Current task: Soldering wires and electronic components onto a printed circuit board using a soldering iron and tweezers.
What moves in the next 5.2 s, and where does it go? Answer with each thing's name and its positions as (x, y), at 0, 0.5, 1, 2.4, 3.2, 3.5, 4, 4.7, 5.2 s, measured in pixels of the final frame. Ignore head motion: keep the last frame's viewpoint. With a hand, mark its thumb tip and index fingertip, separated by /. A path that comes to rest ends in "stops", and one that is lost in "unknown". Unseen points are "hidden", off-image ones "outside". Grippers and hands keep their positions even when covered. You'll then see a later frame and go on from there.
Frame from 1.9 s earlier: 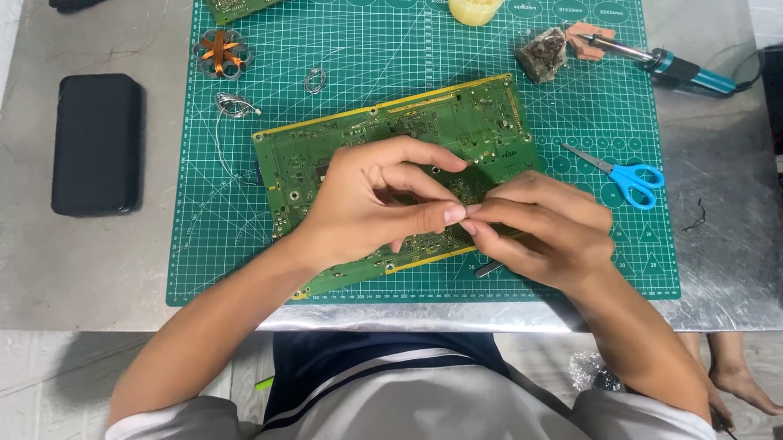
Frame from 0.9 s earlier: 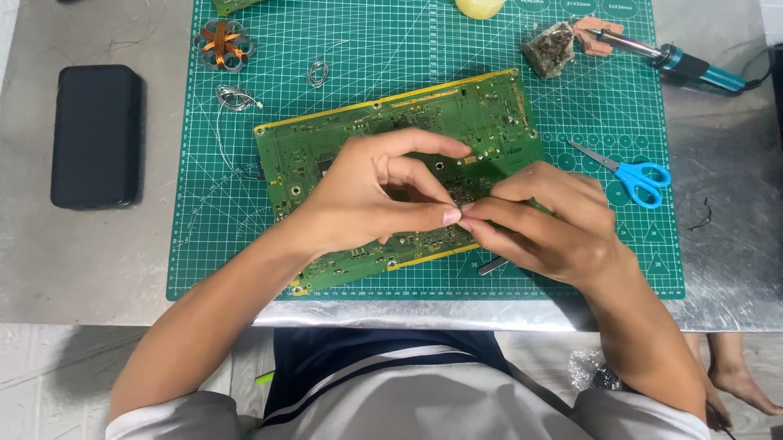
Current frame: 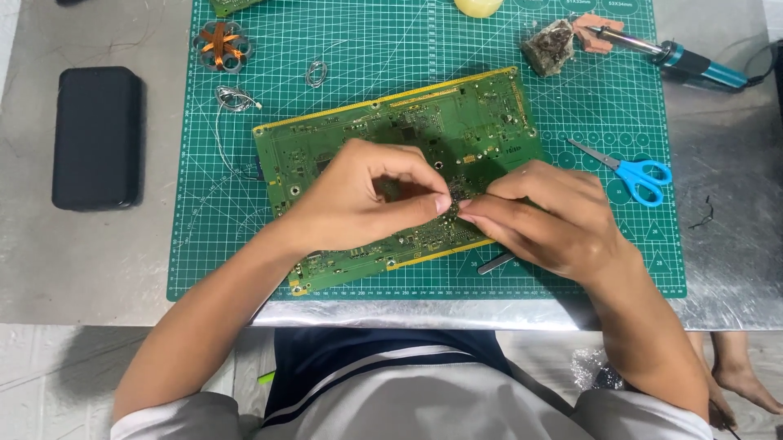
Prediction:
short thin piece of wire: (455, 203) (465, 186) (467, 177) (466, 191) (452, 203) (461, 200) (461, 181) (464, 183) (461, 192)
left hand: (448, 204)/(454, 206) (457, 187)/(458, 188) (460, 184)/(466, 172) (459, 198)/(462, 201) (451, 202)/(449, 206) (449, 201)/(446, 203) (436, 179)/(433, 178) (448, 186)/(437, 181) (452, 195)/(450, 194)
right hand: (463, 211)/(470, 203) (466, 193)/(477, 185) (470, 183)/(472, 174) (465, 197)/(471, 183) (449, 214)/(456, 209) (468, 205)/(473, 206) (475, 188)/(482, 190) (480, 178)/(490, 183) (473, 193)/(476, 181)

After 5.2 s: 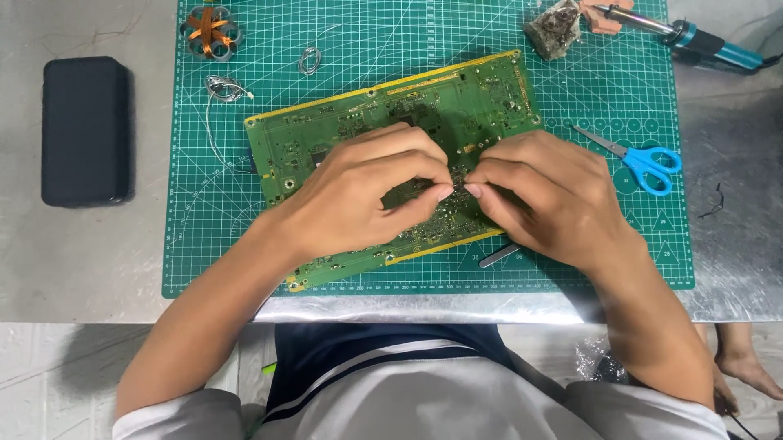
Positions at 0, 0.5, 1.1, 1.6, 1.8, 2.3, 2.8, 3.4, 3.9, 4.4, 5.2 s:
teal and black soldering iron: (683, 34) (683, 34) (683, 34) (683, 34) (683, 34) (683, 34) (683, 34) (688, 33) (715, 16) outside (618, 155)
small coil of solder wire: (310, 60) (310, 60) (310, 60) (310, 60) (310, 60) (310, 60) (310, 60) (310, 60) (310, 60) (316, 59) (417, 178)
short thin piece of wire: (460, 185) (460, 178) (466, 184) (473, 190) (506, 176) (511, 200) hidden hidden hidden hidden hidden
left hand: (450, 188)/(448, 186) (432, 176)/(430, 179) (448, 183)/(447, 188) (449, 186)/(447, 197) (449, 192)/(447, 200) (431, 270)/(475, 162) (405, 175)/(408, 112) (202, 46)/(204, 38) (194, 66)/(198, 78) (317, 68)/(288, 64) (422, 173)/(421, 161)
right hand: (473, 185)/(476, 173) (482, 181)/(486, 170) (483, 183)/(489, 176) (492, 190)/(499, 180) (524, 178)/(531, 169) (531, 205)/(527, 199) (609, 211)/(601, 216) (746, 37)/(697, 92) unknown

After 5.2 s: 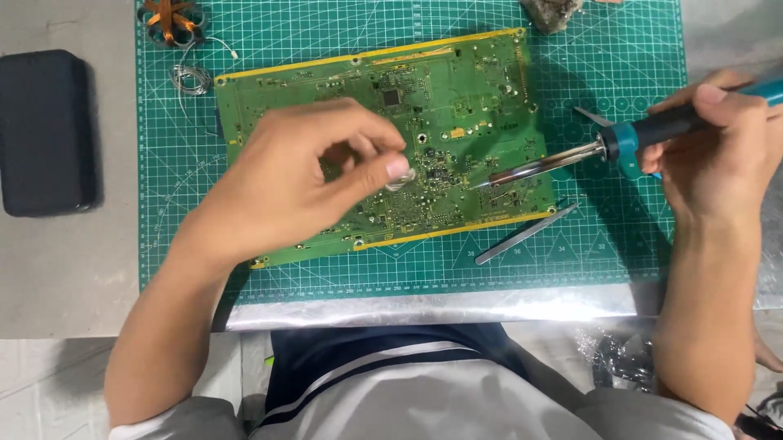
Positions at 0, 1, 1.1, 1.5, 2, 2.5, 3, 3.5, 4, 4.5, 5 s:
teal and black soldering iron: (624, 143) (620, 141) (620, 141) (614, 147) (608, 151) stops
small coil of solder wire: (398, 178) (392, 170) (380, 160) (403, 176) hidden hidden hidden hidden hidden hidden hidden
left hand: (402, 173)/(401, 158) (398, 176)/(422, 153) (402, 174)/(408, 164) (414, 180)/(420, 178) (430, 182)/(421, 183) (431, 176)/(421, 191) (431, 173)/(419, 194) (432, 175)/(421, 193) (433, 175)/(424, 192) (439, 175)/(426, 197) (437, 174)/(431, 195)
right hand: (698, 94)/(679, 116) (696, 96)/(675, 113) (695, 95)/(670, 114) (688, 101)/(663, 118) (684, 106)/(672, 121) (678, 108)/(659, 122) (676, 110)/(660, 123) (677, 109)/(659, 123) (675, 109)/(654, 122) stops

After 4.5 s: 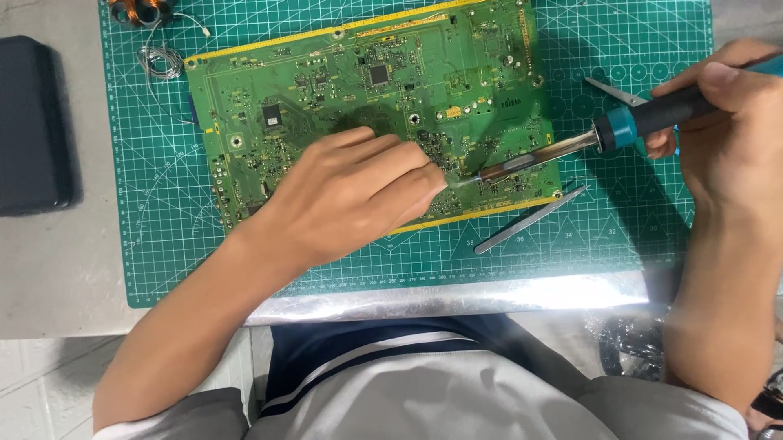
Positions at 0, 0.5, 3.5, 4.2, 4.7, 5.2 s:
teal and black soldering iron: (618, 128) (619, 128) (644, 109) (636, 125) stops
left hand: (430, 163)/(415, 187) (427, 161)/(421, 185) outside unknown
right hand: (700, 75)/(670, 92) (700, 76)/(673, 94) (741, 76)/(680, 74) (730, 69)/(711, 89) (724, 72)/(695, 91) (715, 70)/(686, 91)

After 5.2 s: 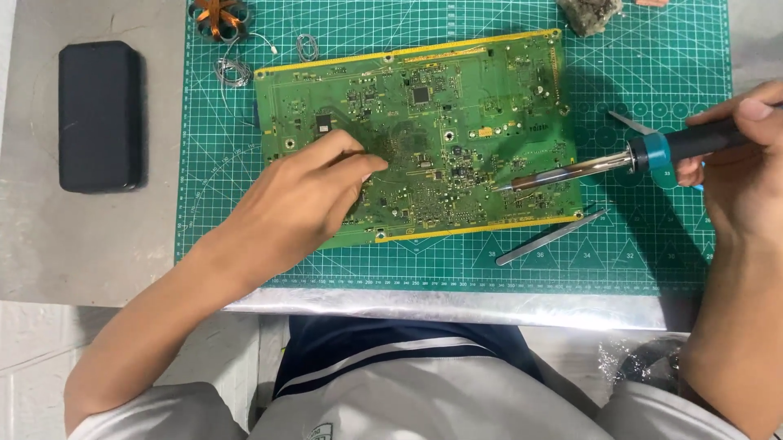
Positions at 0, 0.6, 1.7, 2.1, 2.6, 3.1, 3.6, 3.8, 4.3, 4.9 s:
left hand: (347, 186)/(380, 168) (397, 186)/(424, 184) (439, 179)/(413, 187) (442, 179)/(441, 198) (407, 213)/(434, 190) (452, 221)/(453, 210) (430, 176)/(412, 191) (428, 157)/(419, 168) (382, 183)/(414, 188) (415, 174)/(418, 196)

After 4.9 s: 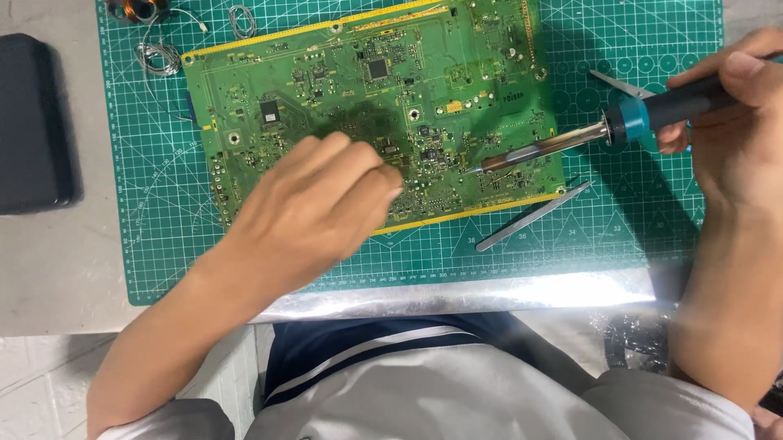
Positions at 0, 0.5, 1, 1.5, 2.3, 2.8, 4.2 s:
left hand: (369, 170)/(374, 197) (424, 148)/(404, 190) (427, 150)/(408, 187) stops

